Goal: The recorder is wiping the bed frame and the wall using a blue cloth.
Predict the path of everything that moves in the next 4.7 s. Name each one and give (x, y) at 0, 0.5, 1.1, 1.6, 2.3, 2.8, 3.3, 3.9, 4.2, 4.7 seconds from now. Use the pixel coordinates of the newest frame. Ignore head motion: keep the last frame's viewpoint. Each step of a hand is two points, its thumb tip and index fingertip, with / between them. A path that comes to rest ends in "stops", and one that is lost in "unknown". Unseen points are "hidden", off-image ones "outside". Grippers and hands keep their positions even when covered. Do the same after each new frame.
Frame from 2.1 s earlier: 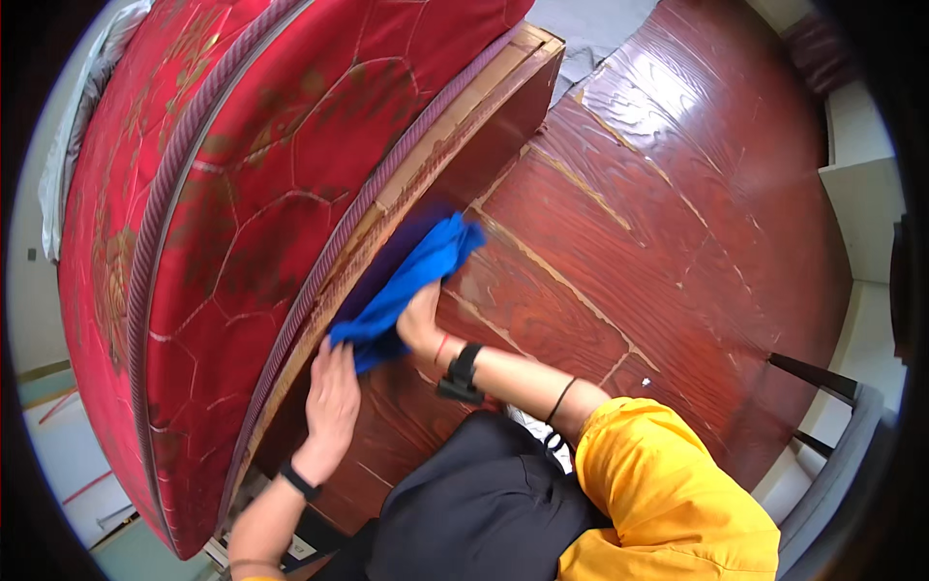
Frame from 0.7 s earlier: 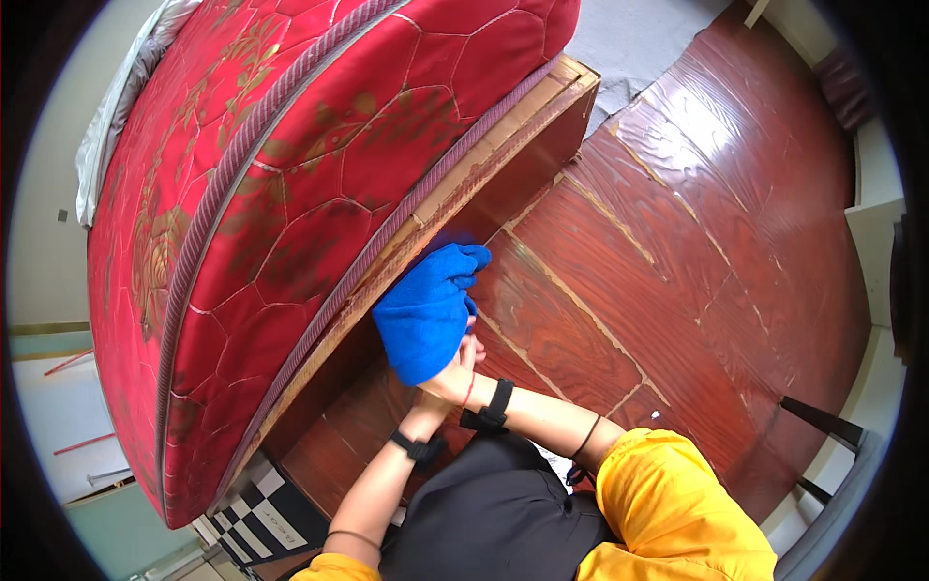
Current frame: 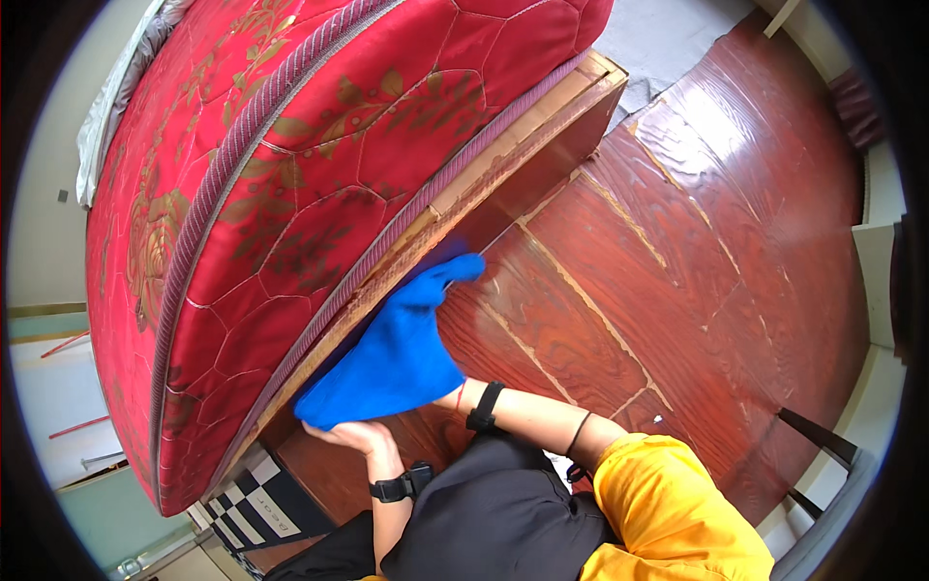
blue cloth: (392, 356) (453, 269) (483, 259) (430, 280) (433, 298) (365, 366) (295, 409) (284, 415) (282, 424) (282, 407)
left hand: (309, 406)/(308, 393) (422, 321)/(429, 312) (416, 332)/(423, 309) (388, 335)/(383, 309) (389, 359)/(389, 339) (336, 373)/(317, 362) (290, 425)/(291, 419) (292, 417)/(282, 414) (293, 419)/(280, 415) (288, 415)/(270, 411)
right hand: (388, 344)/(383, 335) (460, 241)/(460, 218) (491, 236)/(499, 214) (424, 276)/(414, 251) (438, 292)/(434, 286) (355, 366)/(363, 364) (324, 417)/(310, 412) (303, 414)/(298, 407) (301, 407)/(290, 400) (312, 408)/(311, 406)

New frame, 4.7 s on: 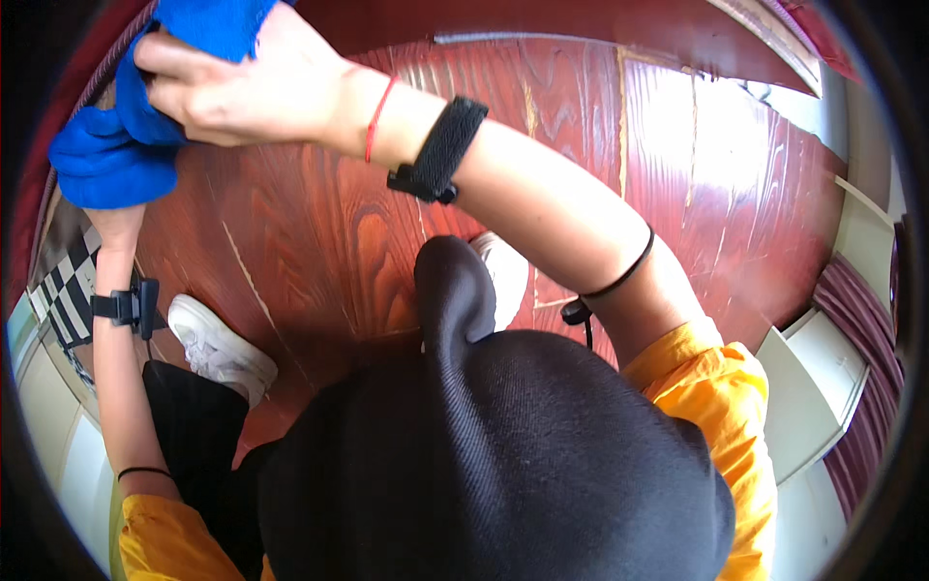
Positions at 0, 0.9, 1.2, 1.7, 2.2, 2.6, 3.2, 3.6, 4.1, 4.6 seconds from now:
blue cloth: (141, 105) (147, 105) (226, 43) hidden hidden hidden (41, 296) hidden (24, 255) (73, 153)
left hand: (144, 131)/(121, 119) (144, 159)/(128, 143) (223, 118)/(207, 85) unknown
right hand: (190, 104)/(192, 96) (202, 89)/(175, 57) (307, 33)/outside unknown

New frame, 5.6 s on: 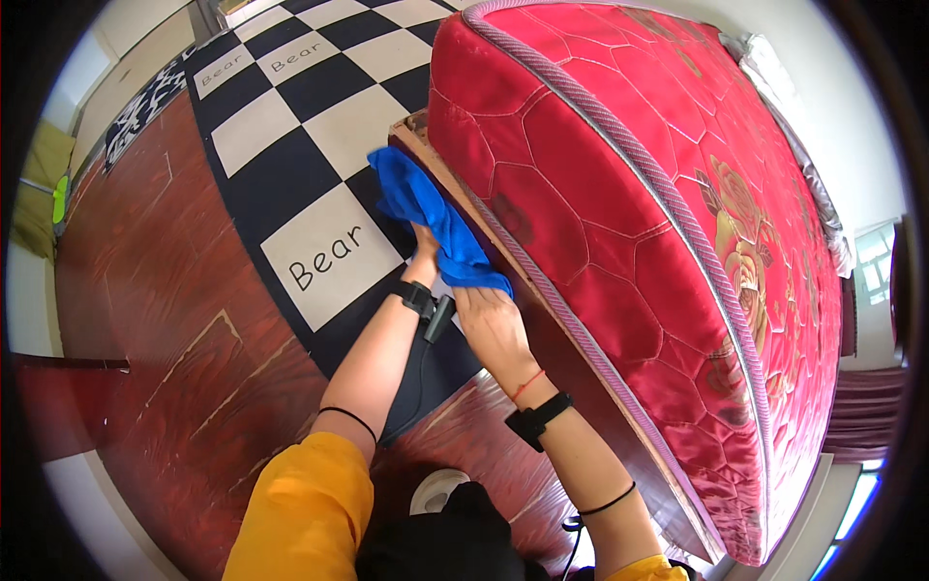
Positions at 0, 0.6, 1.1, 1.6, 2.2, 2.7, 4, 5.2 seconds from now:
blue cloth: (436, 221) (577, 416) (440, 241) (493, 303) (592, 463) (486, 309) (748, 398) (532, 101)
left hand: (458, 201)/(425, 180) (587, 434)/(585, 410) (431, 205)/(419, 189) (495, 280)/(503, 270) (580, 480)/(593, 464) (457, 252)/(454, 235) (746, 425)/(774, 356) (507, 4)/outside
right hand: (468, 309)/(461, 287) (590, 462)/(590, 446) (468, 314)/(462, 288) (539, 397)/(533, 372) (610, 508)/(610, 495) (516, 384)/(510, 362) (717, 448)/(766, 437) (565, 58)/(590, 37)

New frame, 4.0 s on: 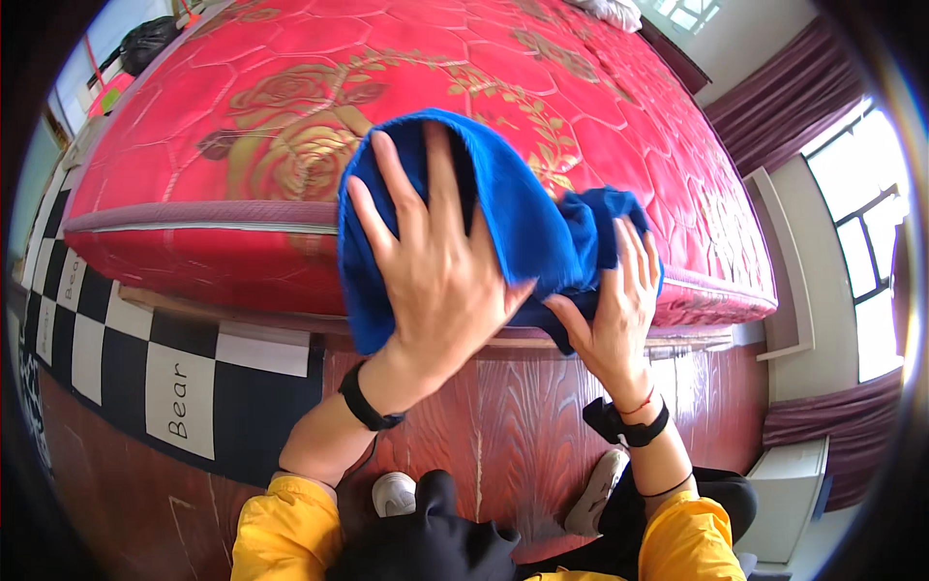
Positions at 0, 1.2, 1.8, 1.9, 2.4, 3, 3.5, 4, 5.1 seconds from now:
blue cloth: (515, 225) (146, 199) (143, 184) (144, 183) (150, 197) (167, 209) (167, 216) (154, 204) (121, 205)
left hand: (539, 253)/(479, 163) (97, 151)/(76, 162) (100, 181)/(97, 182) (100, 179)/(96, 202) (134, 196)/(126, 223) (142, 222)/(134, 242) (134, 233)/(132, 264) (115, 235)/(122, 263) (115, 189)/(125, 208)
right hand: (544, 296)/(604, 235) (116, 169)/(146, 109) (127, 158)/(141, 96) (117, 155)/(147, 98) (154, 165)/(172, 118) (167, 205)/(189, 165) (156, 222)/(181, 183) (141, 192)/(162, 170) (115, 184)/(135, 150)

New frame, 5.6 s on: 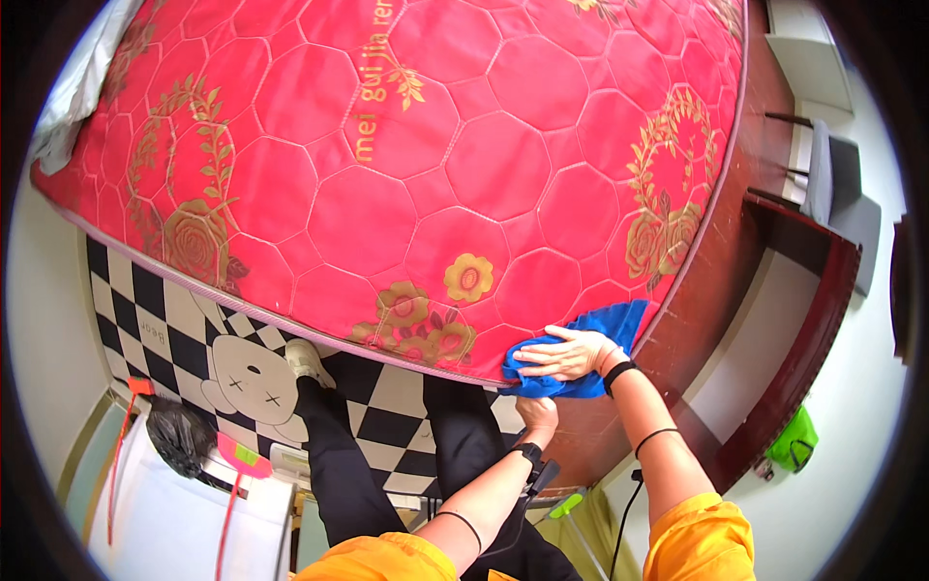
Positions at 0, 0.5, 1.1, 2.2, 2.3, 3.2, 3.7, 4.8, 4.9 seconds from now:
blue cloth: (573, 353) (580, 347) (576, 352) (477, 417) (427, 430) (298, 279) (196, 250) (473, 323) (442, 313)
left hand: (538, 382)/(537, 377) (543, 385)/(546, 378) (546, 388)/(550, 379) (415, 395)/(409, 386) (363, 414)/(364, 403) (339, 304)/(321, 272) (184, 259)/(150, 243) (464, 317)/(489, 357) (421, 296)/(446, 323)
right hand: (551, 376)/(520, 371) (560, 364)/(535, 360) (565, 360)/(545, 358) (505, 418)/(515, 418) (454, 435)/(463, 431) (343, 315)/(343, 299) (193, 271)/(171, 265) (503, 354)/(527, 354) (451, 338)/(474, 355)

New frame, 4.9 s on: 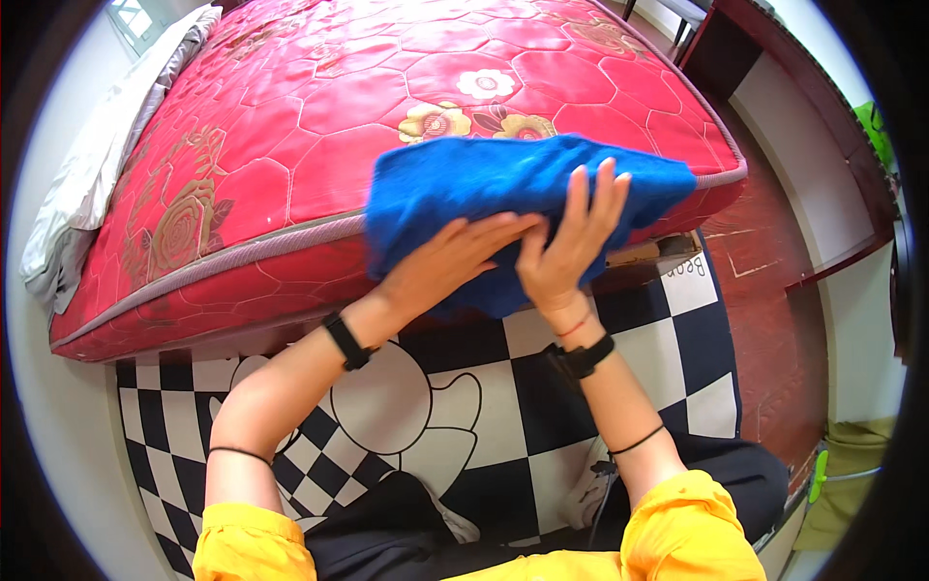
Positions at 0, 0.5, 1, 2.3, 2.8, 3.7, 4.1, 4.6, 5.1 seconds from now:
blue cloth: (508, 200) (397, 317) (584, 287) (590, 278) (563, 301) (312, 345) (360, 337) (298, 335) (254, 358)
left hand: (488, 257)/(527, 224) (378, 333)/(387, 319) (540, 293)/(565, 284) (535, 312)/(552, 297) (530, 308)/(562, 294) (265, 379)/(266, 355) (363, 360)/(363, 343) (310, 328)/(305, 327) (247, 352)/(259, 342)
right hand: (541, 215)/(571, 168) (422, 332)/(410, 312) (625, 281)/(648, 272) (650, 257)/(661, 261) (606, 287)/(616, 286) (375, 364)/(351, 340) (428, 350)/(407, 322) (335, 348)/(306, 336) (289, 369)/(261, 359)

